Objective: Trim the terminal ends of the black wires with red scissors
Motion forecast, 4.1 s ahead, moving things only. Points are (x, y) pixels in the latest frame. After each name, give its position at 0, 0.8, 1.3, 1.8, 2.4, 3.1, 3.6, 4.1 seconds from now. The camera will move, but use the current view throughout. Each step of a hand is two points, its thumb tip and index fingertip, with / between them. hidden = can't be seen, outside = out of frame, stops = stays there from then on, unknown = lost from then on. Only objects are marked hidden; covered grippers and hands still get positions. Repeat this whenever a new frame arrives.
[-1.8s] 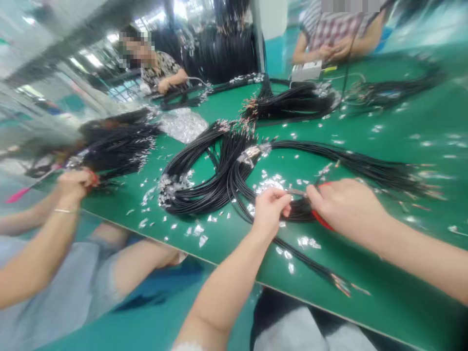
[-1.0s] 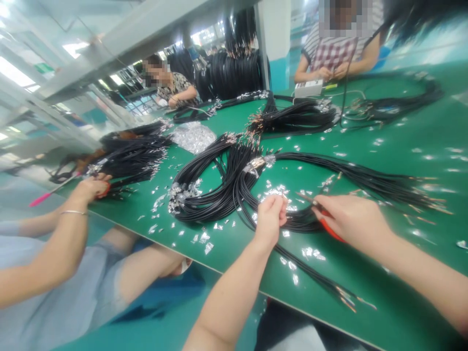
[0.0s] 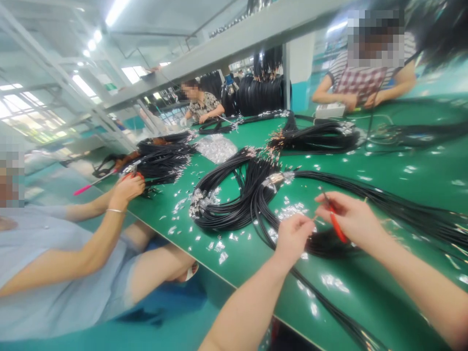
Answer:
red-handled scissors: (334, 220) (336, 215) (331, 217) (333, 228) (335, 236) (421, 272) (458, 291) (442, 287)
black wire with stripped end: (307, 224) (305, 227) (304, 226) (302, 225) (301, 225) (309, 219) (348, 286) (348, 299)
left hand: (314, 223)/(313, 229) (316, 224)/(310, 231) (314, 223)/(309, 231) (314, 221)/(311, 227) (315, 222)/(311, 229) (328, 221)/(328, 223) (385, 278)/(382, 271) (381, 258)/(375, 261)
right hand: (318, 210)/(317, 202) (318, 209)/(320, 201) (316, 211)/(317, 201) (335, 228)/(337, 229) (334, 233)/(342, 238) (399, 253)/(396, 248) (428, 261)/(424, 256) (416, 269)/(408, 255)

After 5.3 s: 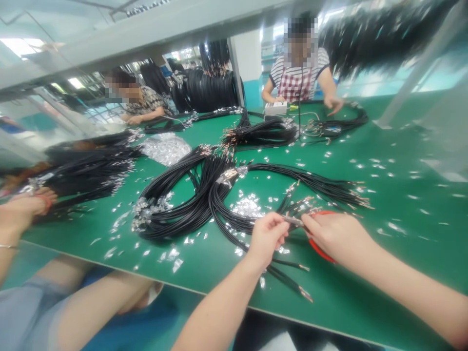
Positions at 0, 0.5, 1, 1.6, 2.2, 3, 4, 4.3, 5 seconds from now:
red-handled scissors: (311, 230) (309, 233) (305, 224) (306, 227) (309, 229) (299, 224) (303, 224) (296, 218) (298, 218)
black wire with stripped end: (281, 221) (279, 220) (275, 220) (275, 221) (274, 217) stops
left hand: (290, 223)/(285, 227) (286, 219)/(285, 222) (284, 219)/(278, 222) (284, 221)/(279, 225) (280, 216)/(281, 220) (277, 216)/(279, 222) (276, 212)/(276, 219) (276, 211)/(277, 218) (276, 215)/(279, 222)
right hand: (313, 223)/(315, 230) (305, 222)/(312, 228) (308, 216)/(311, 222) (317, 222)/(312, 226) (305, 221)/(315, 225) (303, 218)/(307, 224) (297, 217)/(304, 218) (293, 215)/(299, 215) (300, 214)/(303, 218)

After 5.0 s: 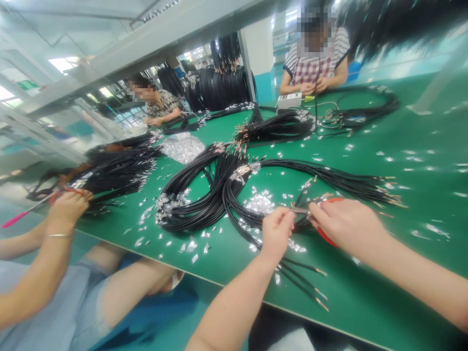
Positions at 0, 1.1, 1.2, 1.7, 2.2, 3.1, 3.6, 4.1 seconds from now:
red-handled scissors: (316, 216) (319, 219) (347, 224) (366, 235) (343, 224) (299, 203) (298, 211) (297, 213)
black wire with stripped end: (287, 214) (288, 215) (292, 215) (312, 266) hidden hidden hidden hidden
black wire with stripped end: hidden hidden hidden hidden (288, 211) (281, 209) (273, 209) (272, 210)
left hand: (292, 213)/(295, 220) (293, 214)/(297, 219) (298, 215)/(300, 217) (323, 272)/(319, 265) (292, 206)/(294, 212) (286, 209)/(288, 212) (279, 206)/(274, 209) (280, 208)/(275, 211)
right hand: (319, 213)/(322, 217) (327, 213)/(330, 221) (337, 214)/(341, 215) (352, 220)/(350, 220) unknown

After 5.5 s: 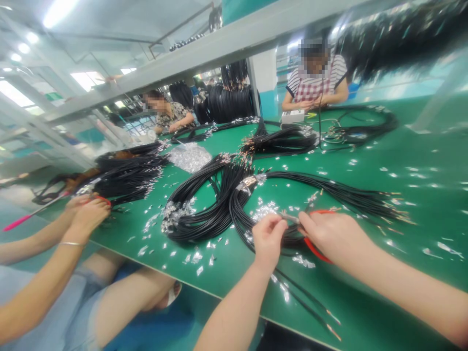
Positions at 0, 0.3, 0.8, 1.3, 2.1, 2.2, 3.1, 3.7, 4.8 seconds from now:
red-handled scissors: (307, 231) (309, 229) (302, 223) (311, 230) (317, 229) (317, 225) (308, 229) (311, 232) (342, 238)
left hand: (284, 221)/(284, 224) (283, 216)/(286, 222) (282, 214)/(282, 221) (288, 218)/(289, 222) (292, 220)/(294, 221) (293, 221)/(292, 222) (290, 222)/(283, 224) (289, 223)/(284, 225) (287, 222)/(287, 224)
right hand: (308, 222)/(312, 227) (305, 220)/(313, 224) (300, 218)/(307, 219) (312, 222)/(317, 226) (314, 221)/(323, 227) (312, 222)/(322, 225) (319, 223)/(315, 229) (320, 225)/(319, 231) (330, 226)/(332, 226)

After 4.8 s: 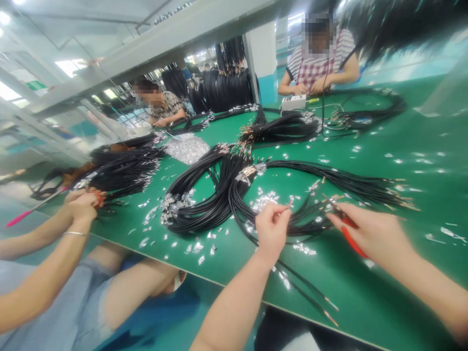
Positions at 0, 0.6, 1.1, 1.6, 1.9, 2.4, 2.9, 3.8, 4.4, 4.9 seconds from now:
red-handled scissors: (345, 226) (377, 230) (369, 229) (322, 214) (309, 205) (311, 207) (307, 214) (308, 216) (317, 215) (308, 211)
black wire with stripped end: (281, 212) (320, 294) hidden hidden hidden hidden hidden hidden hidden hidden
black wire with stripped end: hidden hidden (302, 211) (283, 202) (279, 204) stops
left hand: (288, 211)/(288, 213) (329, 296)/(329, 289) (314, 217)/(308, 214) (291, 201)/(287, 204) (291, 203)/(284, 206) (292, 206)/(285, 208) (288, 206)/(282, 207) (286, 206)/(283, 209) (284, 199)/(284, 206) (288, 203)/(285, 210)
right hand: (333, 214)/(335, 214) (360, 215)/(358, 211) (354, 217)/(353, 216) (324, 211)/(321, 208) (319, 201)/(313, 206) (322, 203)/(317, 209) (308, 208)/(316, 214) (319, 208)/(317, 215) (313, 210)/(324, 215) (314, 203)/(315, 210)

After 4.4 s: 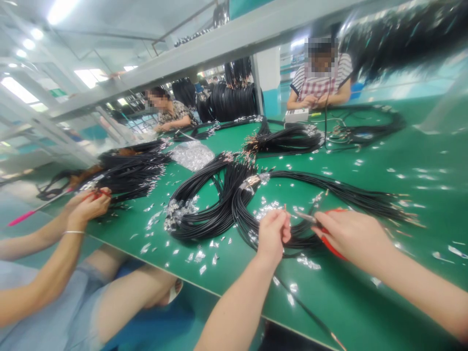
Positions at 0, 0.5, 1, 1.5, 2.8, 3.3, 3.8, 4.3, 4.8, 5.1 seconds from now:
red-handled scissors: (321, 228) (312, 223) (313, 225) (313, 226) (313, 225) (349, 244) (350, 243) (351, 244) (325, 229) (323, 229)
black wire with stripped end: (283, 215) (284, 218) (283, 218) (283, 218) (285, 217) (288, 220) (317, 233) (324, 238) (294, 222) (293, 223)
left hand: (288, 211)/(288, 218) (292, 214)/(289, 221) (292, 215)/(290, 220) (290, 216)/(289, 219) (290, 214)/(291, 219) (297, 222)/(292, 223) (317, 236)/(321, 243) (329, 242)/(332, 249) (304, 221)/(296, 224) (303, 222)/(296, 225)
right hand: (317, 223)/(329, 228) (319, 216)/(320, 223) (317, 220)/(320, 224) (325, 220)/(321, 226) (315, 218)/(321, 224) (334, 231)/(336, 230) (332, 236)/(330, 221) (332, 232)/(329, 225) (322, 228)/(328, 227) (322, 224)/(327, 228)

